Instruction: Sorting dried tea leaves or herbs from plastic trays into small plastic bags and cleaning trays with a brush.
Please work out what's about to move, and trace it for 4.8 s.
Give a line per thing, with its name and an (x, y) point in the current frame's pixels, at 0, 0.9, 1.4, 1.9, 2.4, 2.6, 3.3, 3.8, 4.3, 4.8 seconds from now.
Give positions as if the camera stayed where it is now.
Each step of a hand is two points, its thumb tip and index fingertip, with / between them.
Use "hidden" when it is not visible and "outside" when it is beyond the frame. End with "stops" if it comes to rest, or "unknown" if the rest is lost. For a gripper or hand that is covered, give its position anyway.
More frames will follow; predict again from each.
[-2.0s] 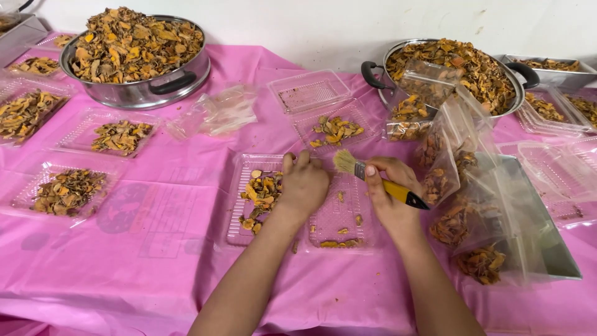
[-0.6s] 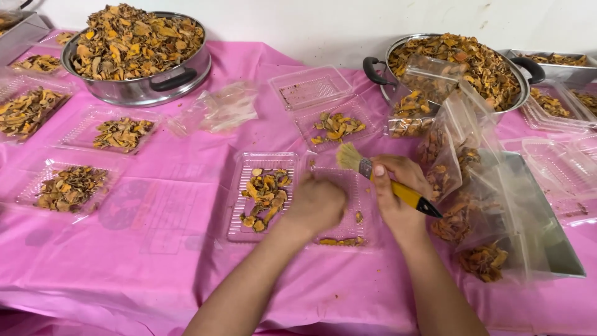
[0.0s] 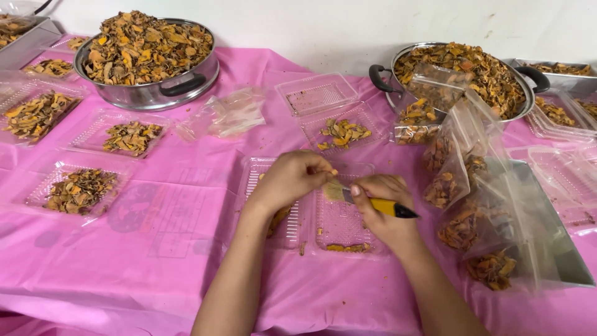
yellow-handled brush: (370, 202) (394, 187) (393, 192) (391, 192) (383, 190) (382, 189) (366, 182) (364, 180) (402, 179) (394, 193)
pinch of long dried herb slices: (347, 247) (347, 247) (347, 247) (347, 247) (347, 247) (347, 247) (347, 247) (344, 240) (340, 168) (347, 166)
left hand: (329, 180)/(331, 175) (369, 216)/(365, 215) (341, 175)/(340, 175) (323, 166)/(324, 164) (279, 195)/(278, 197) (339, 238)/(351, 227) (325, 247)/(358, 253) (338, 247)/(338, 245) (344, 166)/(351, 159) (342, 170)/(353, 159)
right hand: (355, 188)/(354, 190) (383, 168)/(378, 172) (381, 175)/(376, 180) (373, 178)/(371, 179) (370, 177)/(368, 180) (369, 174)/(368, 176) (355, 169)/(353, 170) (351, 168)/(351, 169) (401, 164)/(391, 163) (382, 175)/(382, 183)

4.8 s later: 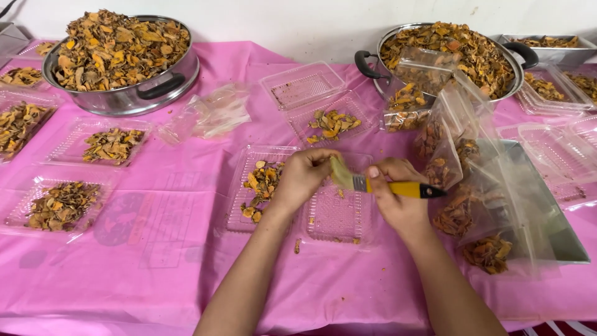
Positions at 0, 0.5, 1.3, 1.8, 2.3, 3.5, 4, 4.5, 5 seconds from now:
yellow-handled brush: (386, 187) (389, 184) (383, 181) (365, 177) (366, 175) (378, 192) (363, 194) (378, 179) (384, 177)
pinch of long dried herb slices: (333, 166) (331, 166) (268, 174) hidden hidden hidden hidden hidden hidden
left hand: (332, 166)/(343, 154) (331, 163)/(341, 149) (259, 173)/(272, 166) (307, 211)/(306, 204) (316, 202)/(317, 202) (311, 164)/(313, 154) (321, 161)/(324, 139) (263, 171)/(269, 173) (358, 240)/(362, 238)
right hand: (373, 168)/(373, 177) (372, 165)/(366, 173) (370, 164)/(366, 170) (355, 163)/(349, 164) (358, 162)/(353, 165) (368, 182)/(361, 178) (341, 186)/(340, 188) (362, 165)/(363, 162) (371, 159)/(369, 162)

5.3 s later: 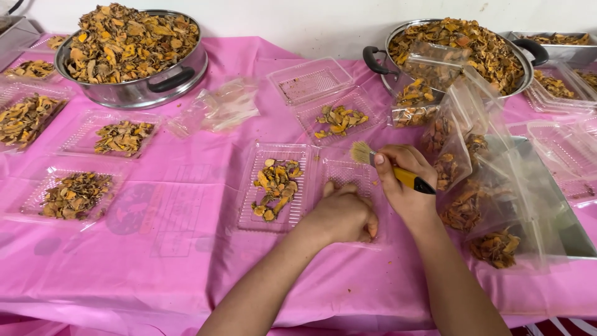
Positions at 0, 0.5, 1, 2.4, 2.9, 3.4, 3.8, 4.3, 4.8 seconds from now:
yellow-handled brush: (393, 171) (388, 183) (416, 168) (390, 176) (384, 182) (358, 181) (352, 189) stops
left hand: (368, 240)/(369, 234) (330, 159)/(339, 147) (333, 173)/(334, 172) (337, 152)/(340, 151) (333, 148)/(339, 147) (278, 166)/(280, 167) (274, 166)/(279, 171) (279, 165)/(281, 173) (304, 144)/(298, 131)
right hand: (380, 152)/(379, 156) (375, 166)/(369, 173) (411, 148)/(399, 152) (381, 161)/(375, 166) (365, 174)/(363, 173) (358, 190)/(349, 176) (425, 229)/(409, 207) (553, 190)/(553, 203) unknown

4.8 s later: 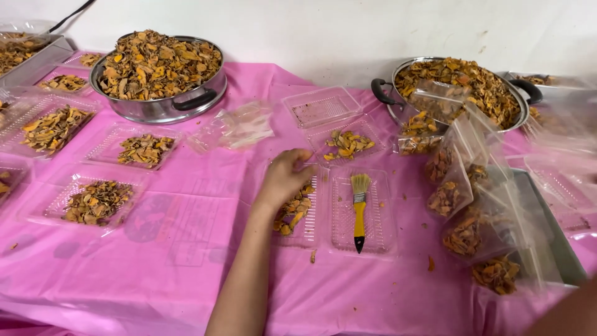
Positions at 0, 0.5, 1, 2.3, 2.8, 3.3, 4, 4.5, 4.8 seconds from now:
clear plastic clamshell tray: (325, 209) (325, 209) (325, 209) (327, 207) (348, 209) (342, 208) stops
small clear plastic bag: hidden (314, 149) (304, 162) (264, 165) (283, 175) (288, 178) (299, 193) (309, 199) (308, 195)
left hand: (316, 170)/(310, 156) (333, 150)/(298, 139) (302, 141)/(311, 146) (287, 171)/(257, 158) (303, 190)/(272, 167) (317, 182)/(281, 163) (310, 217)/(295, 175) (314, 224)/(304, 182) (319, 217)/(302, 174)

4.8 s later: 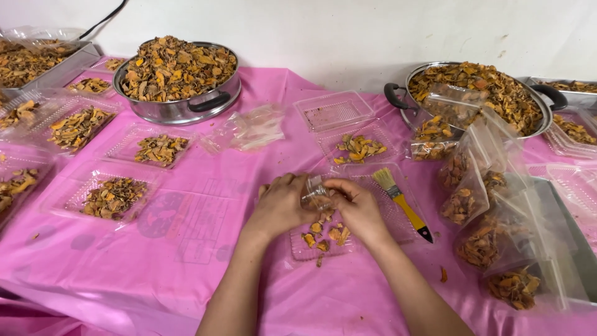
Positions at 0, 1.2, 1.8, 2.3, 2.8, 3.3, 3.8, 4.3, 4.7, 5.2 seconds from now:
small clear plastic bag: (314, 196) (312, 191) (283, 171) (304, 198) (307, 197) (311, 193) (298, 180) (282, 175) (279, 193) (305, 195)
left hand: (325, 219)/(309, 175) (323, 215)/(308, 171) (302, 181)/(276, 148) (297, 221)/(294, 180) (303, 218)/(290, 175) (315, 218)/(297, 176) (312, 201)/(283, 161) (301, 187)/(279, 158) (285, 215)/(269, 180) (312, 219)/(295, 178)
right hand: (327, 198)/(320, 183) (341, 184)/(341, 177) (338, 235)/(330, 201) (322, 212)/(320, 205) (321, 205)/(315, 189) (319, 183)/(313, 165) (320, 165)/(305, 151) (312, 192)/(301, 176) (304, 208)/(299, 204) (319, 188)/(313, 169)

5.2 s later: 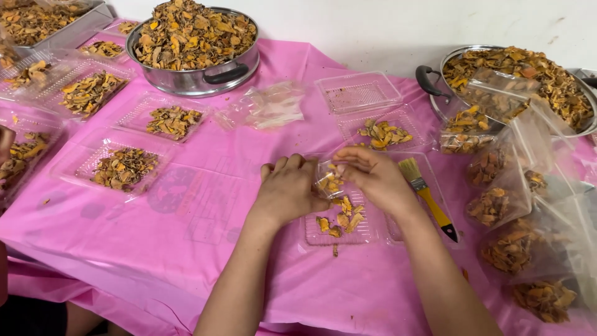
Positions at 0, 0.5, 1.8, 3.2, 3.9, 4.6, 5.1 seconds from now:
small clear plastic bag: (325, 181) (329, 175) (306, 170) (328, 180) (304, 162) (328, 181) (310, 163)
left hand: (330, 207)/(314, 162) (342, 204)/(320, 155) (325, 171)/(310, 150) (337, 209)/(323, 164) (323, 173)/(296, 133) (334, 209)/(324, 162) (325, 183)/(314, 141)
right hand: (340, 175)/(335, 153) (355, 171)/(335, 155) (333, 204)/(329, 194) (350, 171)/(344, 148) (342, 234)/(324, 214) (341, 178)/(341, 160) (359, 165)/(354, 152)

